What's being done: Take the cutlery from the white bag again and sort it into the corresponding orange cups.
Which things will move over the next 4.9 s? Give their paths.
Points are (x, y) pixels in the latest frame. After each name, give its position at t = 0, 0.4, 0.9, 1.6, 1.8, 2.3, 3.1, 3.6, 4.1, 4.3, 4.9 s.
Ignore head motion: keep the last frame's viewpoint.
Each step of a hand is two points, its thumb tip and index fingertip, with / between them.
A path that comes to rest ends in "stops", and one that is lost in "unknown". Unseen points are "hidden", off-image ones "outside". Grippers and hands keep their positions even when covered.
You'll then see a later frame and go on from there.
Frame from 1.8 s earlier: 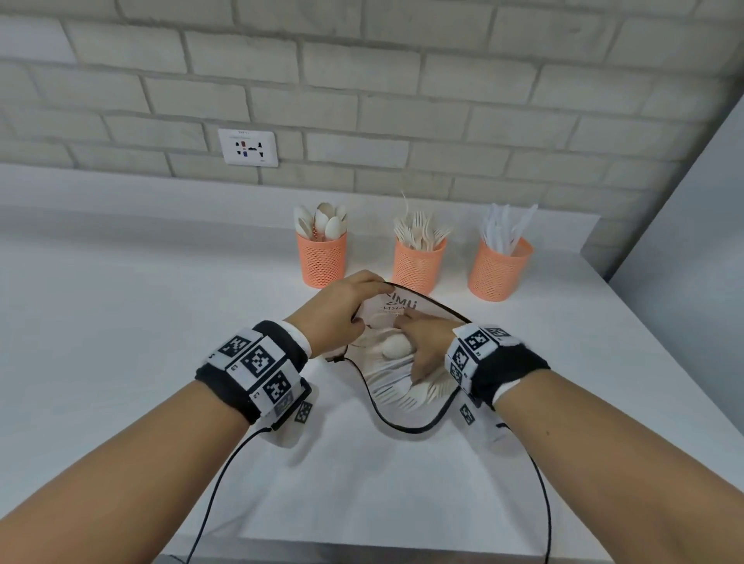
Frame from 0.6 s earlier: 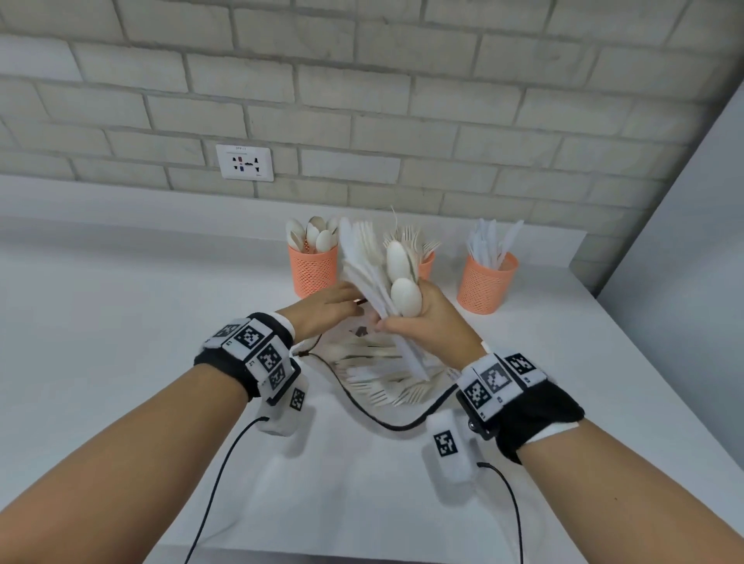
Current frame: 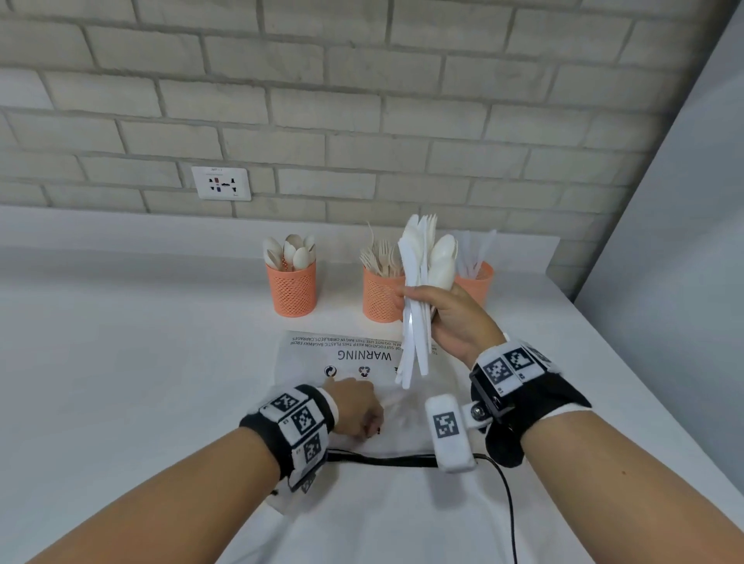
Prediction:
white zip bag: (358, 393) (371, 402) stops
bunch of white plastic cutlery: (421, 291) (382, 296) (356, 282) (334, 262) (336, 264) (320, 266) (321, 271) (363, 267) (394, 255) (388, 253) (377, 251)
white plastic knives: hidden hidden hidden hidden hidden (348, 253) (335, 219) (441, 220) (509, 212) (480, 234) hidden
left hand: (360, 432)/(367, 433) (406, 271)/(405, 289) (382, 252)/(381, 261) (364, 254)/(362, 256) (362, 255)/(363, 257) (348, 256)/(349, 253) (350, 294)/(348, 269) (383, 268)/(385, 268) (418, 265)/(420, 261) (410, 260)/(415, 258) (401, 246)/(409, 244)
right hand: (401, 290)/(396, 278) (367, 316)/(356, 299) (355, 328)/(354, 314) (362, 296)/(368, 276) (366, 285)/(360, 277) (363, 277)/(358, 269) (321, 240)/(315, 249) (427, 214)/(421, 219) (482, 214)/(491, 214) (471, 233)/(468, 236) (405, 274)/(410, 264)

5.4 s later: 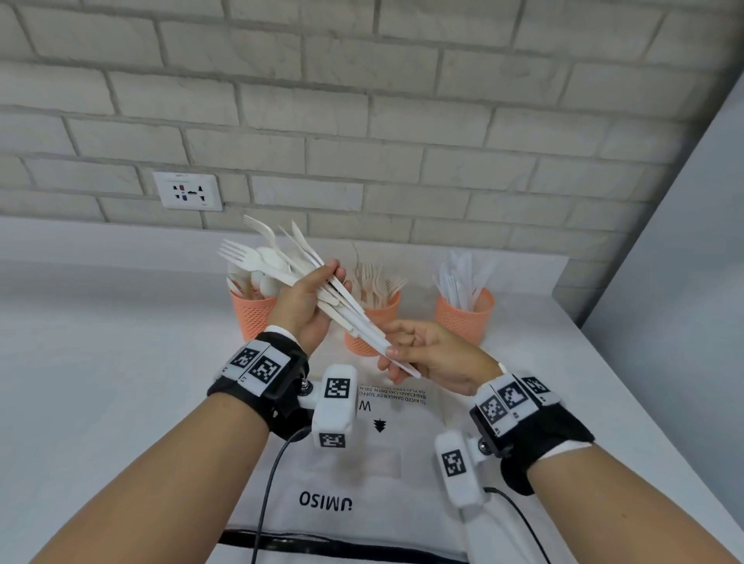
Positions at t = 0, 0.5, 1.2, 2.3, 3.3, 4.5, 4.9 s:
bunch of white plastic cutlery: (320, 291) (302, 298) (289, 281) (365, 302) (367, 298) (340, 323) (337, 319)
white plastic knives: hidden hidden (393, 294) (445, 265) hidden hidden hidden
white plastic forks: hidden hidden hidden hidden hidden (412, 217) (384, 265)
left hand: (337, 262)/(335, 265) (318, 269)/(316, 271) (323, 279)/(321, 277) (398, 305)/(403, 302) (399, 308)/(400, 303) (376, 318)/(363, 314) (362, 315)/(378, 318)
right hand: (386, 352)/(371, 336) (369, 357)/(360, 360) (375, 317)/(387, 330) (446, 250)/(435, 249) (382, 246)/(389, 239) (408, 191)/(392, 199) (343, 273)/(348, 278)

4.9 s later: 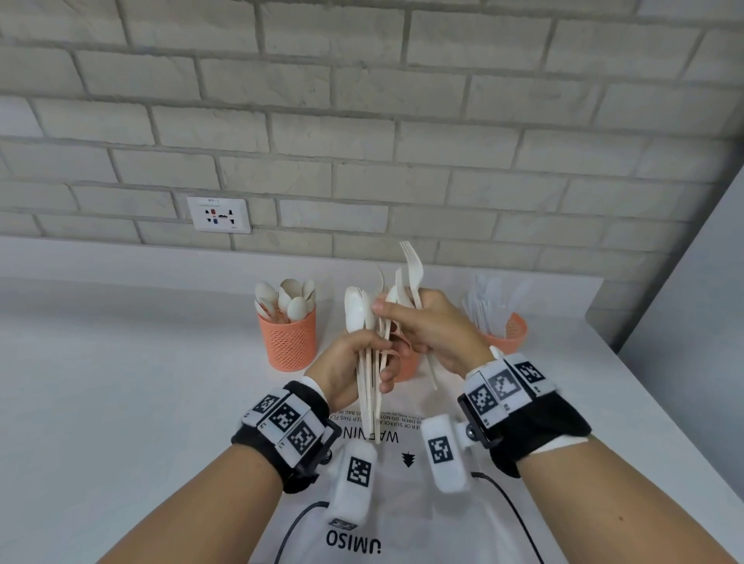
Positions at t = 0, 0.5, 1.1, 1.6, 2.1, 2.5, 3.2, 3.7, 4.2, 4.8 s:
bunch of white plastic cutlery: (366, 349) (356, 351) (333, 329) (323, 321) (332, 294) (321, 299) (338, 264) (307, 267) (304, 278) (277, 308)
white plastic forks: (414, 293) (399, 292) (453, 262) (388, 318) hidden hidden hidden hidden hidden hidden
left hand: (392, 345)/(409, 349) (380, 332)/(403, 333) (355, 313)/(364, 299) (345, 312)/(350, 297) (348, 318)/(343, 296) (325, 324)/(318, 286) (291, 314)/(257, 264) (302, 338)/(270, 277) (300, 330)/(262, 275) (301, 331)/(263, 278)
right hand: (373, 301)/(377, 306) (363, 317)/(365, 299) (438, 251)/(441, 242) (392, 289)/(385, 294) (301, 300)/(315, 279) (292, 288)/(296, 288) (330, 234)/(342, 230) (296, 243)/(308, 235) (291, 267)/(302, 255) (270, 271)/(262, 259)

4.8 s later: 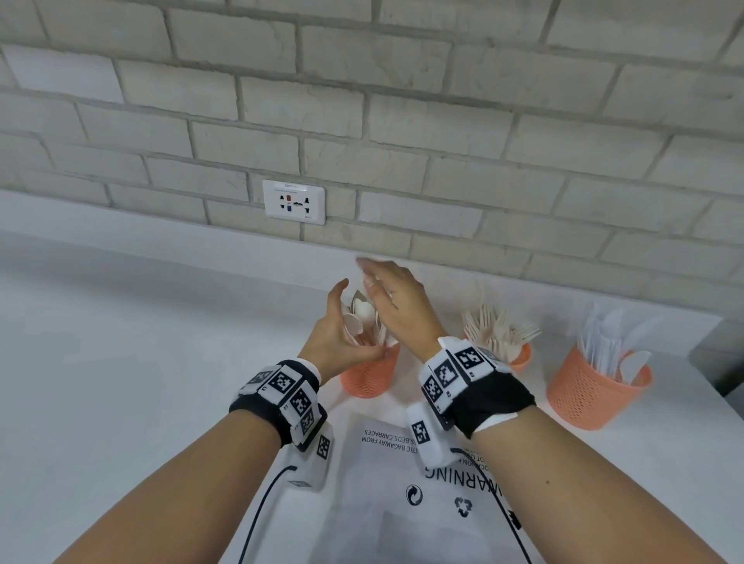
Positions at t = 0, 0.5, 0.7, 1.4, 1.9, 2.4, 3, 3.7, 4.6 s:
white zip bag: (416, 498) (416, 498) (416, 498) (416, 498) outside outside (496, 545) outside outside
bunch of white plastic cutlery: hidden hidden hidden hidden hidden hidden (462, 514) (459, 538) (527, 483)
left hand: (390, 348)/(348, 280) (393, 351)/(340, 276) (393, 352)/(339, 274) (393, 352)/(334, 278) outside (421, 469)/(467, 481) (422, 488)/(492, 442) (415, 475)/(483, 435) (427, 482)/(467, 454)
right hand: (366, 278)/(355, 262) (368, 271)/(368, 247) (359, 287)/(349, 266) (385, 282)/(382, 264) outside/(437, 527) (530, 475)/(525, 461) (504, 550)/(469, 461) outside/(468, 538) (513, 540)/(506, 495)

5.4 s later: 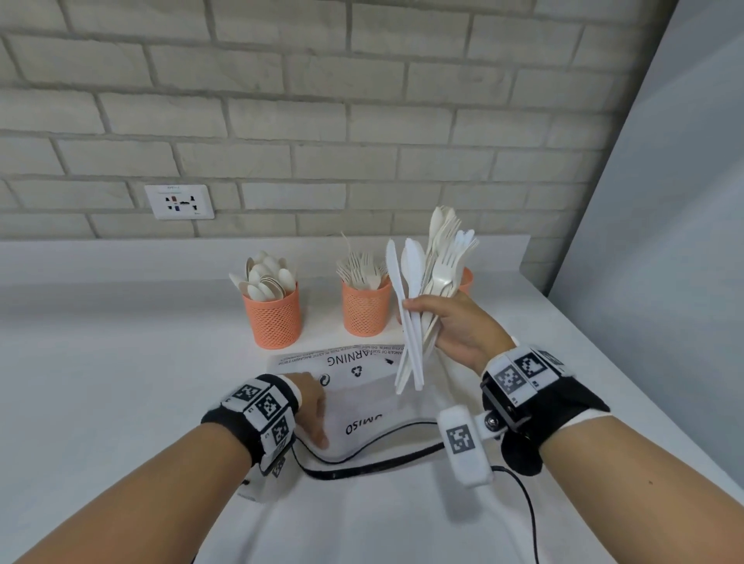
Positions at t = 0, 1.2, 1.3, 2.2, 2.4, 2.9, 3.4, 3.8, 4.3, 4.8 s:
white zip bag: (360, 407) (377, 392) stops
bunch of white plastic cutlery: (428, 291) (336, 260) (338, 258) (317, 255) (323, 256) (326, 263) (332, 256) (370, 255) (402, 255) (401, 259)
white plastic knives: hidden hidden hidden hidden hidden (361, 263) (363, 231) (403, 223) (485, 202) (449, 257)
left hand: (333, 434)/(316, 414) (362, 244)/(357, 245) (362, 241)/(363, 248) (351, 251)/(350, 258) (356, 253)/(354, 267) (343, 258)/(352, 260) (354, 254)/(363, 250) (394, 251)/(399, 244) (423, 258)/(432, 255) (424, 266)/(430, 261)
right hand: (401, 304)/(398, 286) (344, 316)/(332, 292) (351, 314)/(345, 296) (351, 276)/(348, 288) (354, 273)/(351, 285) (361, 271)/(347, 273) (353, 268)/(358, 273) (392, 254)/(391, 263) (470, 218)/(464, 215) (447, 247)/(439, 233)

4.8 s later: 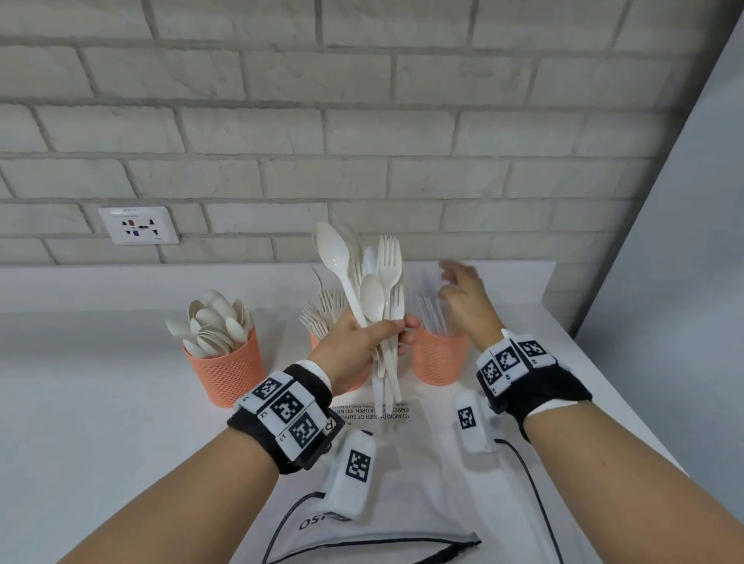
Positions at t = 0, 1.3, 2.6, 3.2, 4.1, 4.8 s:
bunch of white plastic cutlery: (372, 312) (289, 307) (285, 323) (312, 339) (330, 329) (318, 326)
white plastic knives: hidden hidden (304, 286) (303, 273) (465, 279) hidden
left hand: (401, 323)/(411, 315) (312, 302)/(312, 287) (315, 322)/(326, 311) (337, 337)/(350, 320) (360, 333)/(362, 315) (346, 326)/(358, 303)
right hand: (442, 287)/(432, 267) (313, 373)/(327, 331) (322, 302)/(326, 307) (309, 300)/(313, 310) (454, 276)/(453, 271) (340, 302)/(340, 305)

